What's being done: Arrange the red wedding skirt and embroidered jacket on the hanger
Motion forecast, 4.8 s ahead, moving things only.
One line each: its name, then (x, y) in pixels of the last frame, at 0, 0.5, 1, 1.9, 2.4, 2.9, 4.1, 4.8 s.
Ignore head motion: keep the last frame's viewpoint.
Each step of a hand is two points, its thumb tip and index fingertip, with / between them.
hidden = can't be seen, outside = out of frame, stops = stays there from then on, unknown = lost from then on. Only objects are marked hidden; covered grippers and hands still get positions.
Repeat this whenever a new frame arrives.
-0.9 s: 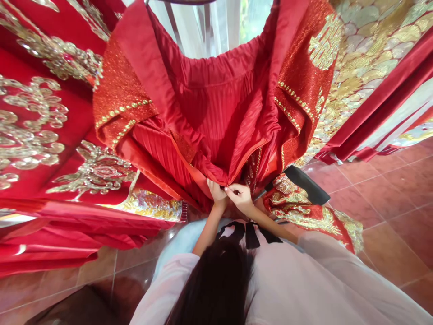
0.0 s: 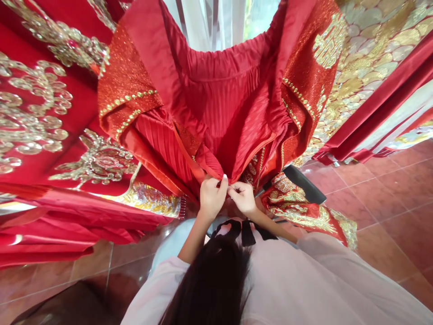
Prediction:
left hand: (224, 175)/(222, 190) (225, 149)/(221, 156) (230, 143)/(220, 163) (230, 184)/(224, 184) (227, 184)/(220, 182) (230, 184)/(222, 189) (212, 196)/(208, 193) (222, 176)/(219, 175)
right hand: (227, 188)/(231, 197) (227, 163)/(227, 172) (235, 151)/(234, 163) (231, 175)/(235, 178) (240, 176)/(241, 176) (244, 181)/(248, 180) (237, 187)/(230, 182) (229, 174)/(231, 184)

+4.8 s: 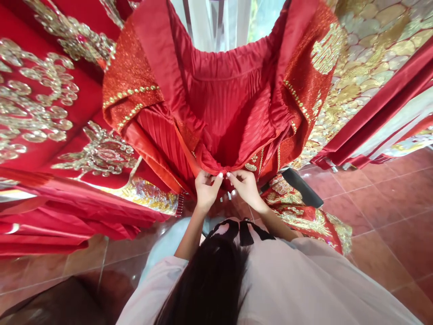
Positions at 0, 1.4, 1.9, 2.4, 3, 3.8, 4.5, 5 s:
left hand: (221, 174)/(218, 174) (227, 161)/(228, 165) (221, 162)/(223, 165) unknown
right hand: (228, 173)/(229, 183) (227, 131)/(224, 139) (225, 115)/(222, 124) (220, 116)/(216, 131) (232, 91)/(213, 83) (224, 105)/(224, 108) (223, 139)/(226, 151) (223, 156)/(222, 157)

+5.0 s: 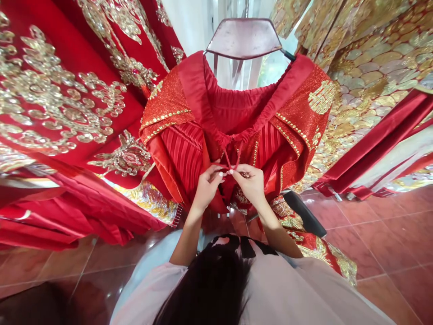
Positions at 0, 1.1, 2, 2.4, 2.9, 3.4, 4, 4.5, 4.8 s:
left hand: (225, 171)/(227, 169) (181, 170)/(177, 169) (185, 99)/(168, 88) (221, 125)/(221, 123) (232, 110)/(230, 108) (196, 83)/(189, 85) (220, 73)/(215, 86) (211, 81)/(212, 94) (183, 54)/(182, 67)
right hand: (229, 171)/(227, 172) (232, 173)/(232, 178) (285, 114)/(280, 105) unknown

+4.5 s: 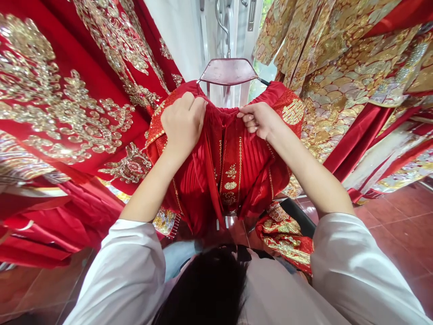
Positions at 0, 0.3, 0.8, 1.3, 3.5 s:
left hand: (205, 103)/(206, 112) (182, 83)/(182, 93) unknown
right hand: (238, 109)/(240, 116) (256, 98)/(259, 112) (233, 97)/(226, 107) (227, 117)/(225, 124) (275, 87)/(291, 96)

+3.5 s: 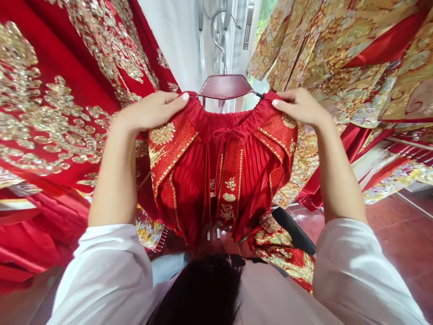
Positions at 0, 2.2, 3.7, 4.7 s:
red pleated wedding skirt: (223, 167) (217, 164) (250, 148) (250, 148)
red and gold embroidered jacket: (283, 253) (283, 253) (285, 248) (240, 229)
left hand: (190, 98)/(184, 120) (165, 187)/(171, 185) (259, 216)/(260, 211) (212, 222)/(208, 221)
right hand: (268, 104)/(282, 113) (213, 143)/(214, 147) unknown

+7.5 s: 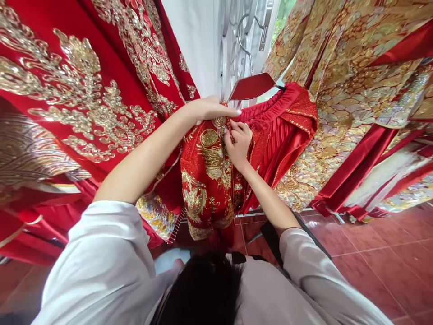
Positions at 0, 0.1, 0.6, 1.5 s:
red and gold embroidered jacket: (208, 176) (206, 174) (198, 169) (206, 161)
left hand: (234, 120)/(221, 118) (231, 121)/(222, 116) (223, 106)/(219, 101) unknown
right hand: (226, 130)/(225, 142) (223, 130)/(221, 142) (260, 88)/(258, 96) (241, 109)/(243, 116)

